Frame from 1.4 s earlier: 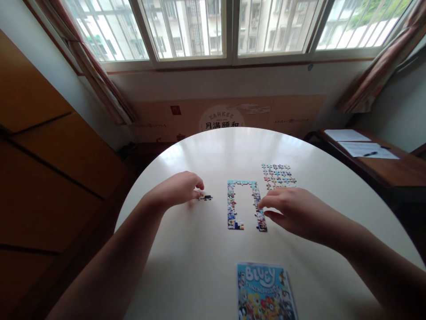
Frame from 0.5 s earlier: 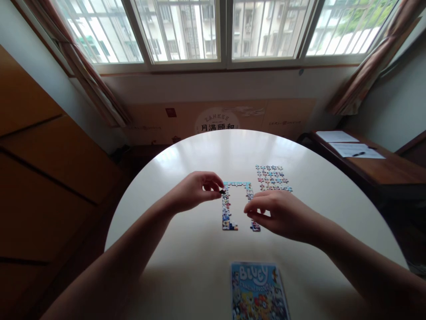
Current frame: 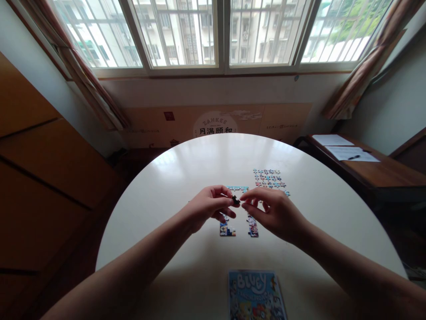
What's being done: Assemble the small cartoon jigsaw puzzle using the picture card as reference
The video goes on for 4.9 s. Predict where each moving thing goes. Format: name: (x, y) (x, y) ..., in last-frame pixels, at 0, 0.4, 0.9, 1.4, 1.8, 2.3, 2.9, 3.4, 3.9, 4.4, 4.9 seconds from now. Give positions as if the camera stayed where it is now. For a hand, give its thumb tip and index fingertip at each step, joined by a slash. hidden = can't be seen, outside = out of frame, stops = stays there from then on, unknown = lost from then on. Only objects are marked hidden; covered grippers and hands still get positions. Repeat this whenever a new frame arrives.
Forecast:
dark navy edge puzzle piece: (236, 201) (238, 203) (238, 209) (240, 231) stops
blue and cream edge puzzle piece: (191, 203) (191, 203) (191, 203) (191, 203) (191, 203) (191, 203) (191, 203) (192, 203) (192, 208) (232, 201) (244, 211)
left hand: (238, 203)/(231, 199) (241, 209)/(236, 206) (239, 208)/(233, 212) (230, 221)/(217, 221) (230, 230)/(218, 226) (231, 231)/(219, 228) (187, 204)/(184, 205) (187, 208)/(190, 207) (186, 212)/(189, 210) (236, 202)/(231, 200) (247, 209)/(244, 206)
right hand: (245, 206)/(241, 203) (244, 207)/(241, 209) (241, 214)/(238, 212) (246, 232)/(244, 241) (245, 234)/(242, 242) (246, 235)/(241, 242) (256, 204)/(252, 210) (256, 206)/(250, 213) (253, 213)/(246, 219) (250, 206)/(243, 209) (250, 215)/(247, 219)

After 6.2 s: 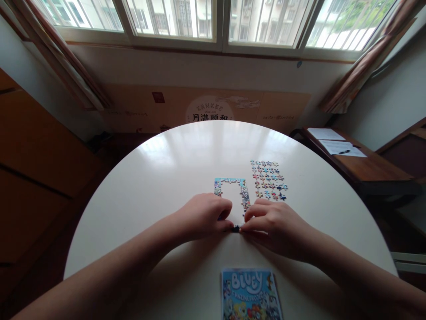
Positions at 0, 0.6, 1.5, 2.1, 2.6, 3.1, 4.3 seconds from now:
left hand: (230, 227)/(220, 223) (239, 230)/(246, 231) (238, 230)/(245, 235) (239, 229)/(242, 234) (213, 219)/(197, 214) (217, 228)/(201, 219) (191, 164)/(188, 160)
right hand: (248, 231)/(243, 237) (259, 229)/(255, 236) (260, 230)/(257, 241) (259, 229)/(258, 240) (260, 233)/(253, 235) (259, 234)/(253, 236) (277, 189)/(282, 198)

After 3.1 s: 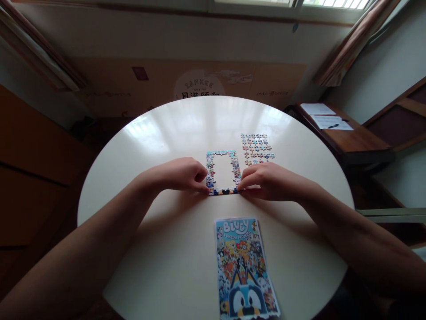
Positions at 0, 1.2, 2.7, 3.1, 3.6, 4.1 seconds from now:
left hand: (208, 193)/(193, 186) (181, 141)/(178, 137) (178, 139)/(168, 137) (177, 139)/(168, 138) (178, 140)/(168, 138) (174, 141)/(170, 141)
right hand: (245, 193)/(240, 196) (260, 153)/(264, 162) (269, 141)/(270, 150) (286, 126)/(279, 125) (277, 134)/(270, 132) (276, 135)/(267, 131)

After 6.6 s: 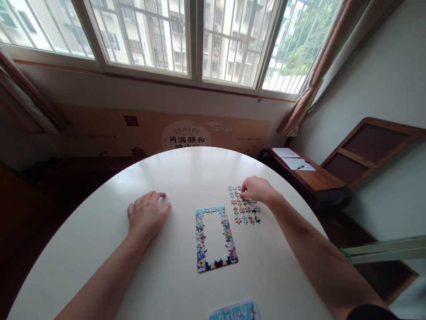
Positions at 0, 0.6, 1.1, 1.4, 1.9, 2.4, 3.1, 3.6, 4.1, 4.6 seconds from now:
light blue inner puzzle piece: (243, 196) (242, 194) (242, 193) (243, 193) (245, 187) (229, 230) (222, 248) (222, 256) stops
left hand: (166, 202)/(164, 197) (165, 203)/(164, 198) (165, 202)/(164, 198) (166, 203)/(165, 198) (166, 203)/(165, 198) (201, 217)/(202, 217) (220, 245)/(225, 243) (219, 252)/(225, 253) (219, 254)/(225, 256) (219, 250)/(222, 253)
right hand: (243, 196)/(244, 196) (242, 197)/(243, 195) (243, 197)/(243, 195) (243, 197)/(243, 195) (243, 188)/(246, 189) (228, 230)/(234, 230) (229, 238)/(227, 236) (233, 251)/(234, 253) (231, 259)/(236, 258) (232, 258)/(236, 258)

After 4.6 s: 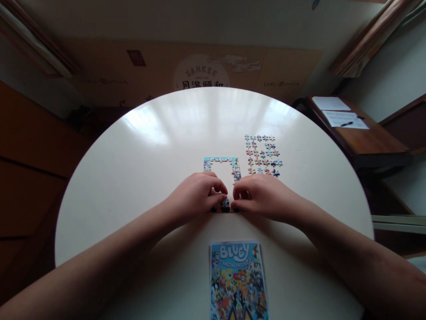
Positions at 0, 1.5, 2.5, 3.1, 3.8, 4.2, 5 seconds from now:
left hand: (222, 196)/(226, 198) (208, 186)/(197, 189) (206, 184)/(191, 186) (201, 172)/(208, 166) (202, 170)/(204, 165) stops
right hand: (235, 204)/(240, 205) (241, 206)/(244, 205) (290, 132)/(283, 131) (286, 149)/(278, 148) (285, 146)/(271, 139) (282, 147)/(271, 147) (283, 151)/(272, 151)

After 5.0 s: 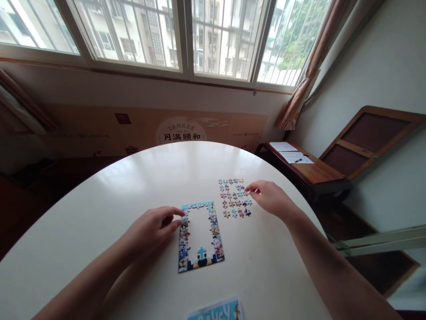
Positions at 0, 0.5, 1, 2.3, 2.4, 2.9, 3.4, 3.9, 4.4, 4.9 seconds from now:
right hand: (253, 192)/(245, 194) (256, 180)/(246, 181) (254, 181)/(246, 178) (247, 198)/(244, 197) (248, 196)/(244, 195) (247, 199)/(245, 199) (246, 202)/(244, 201) stops

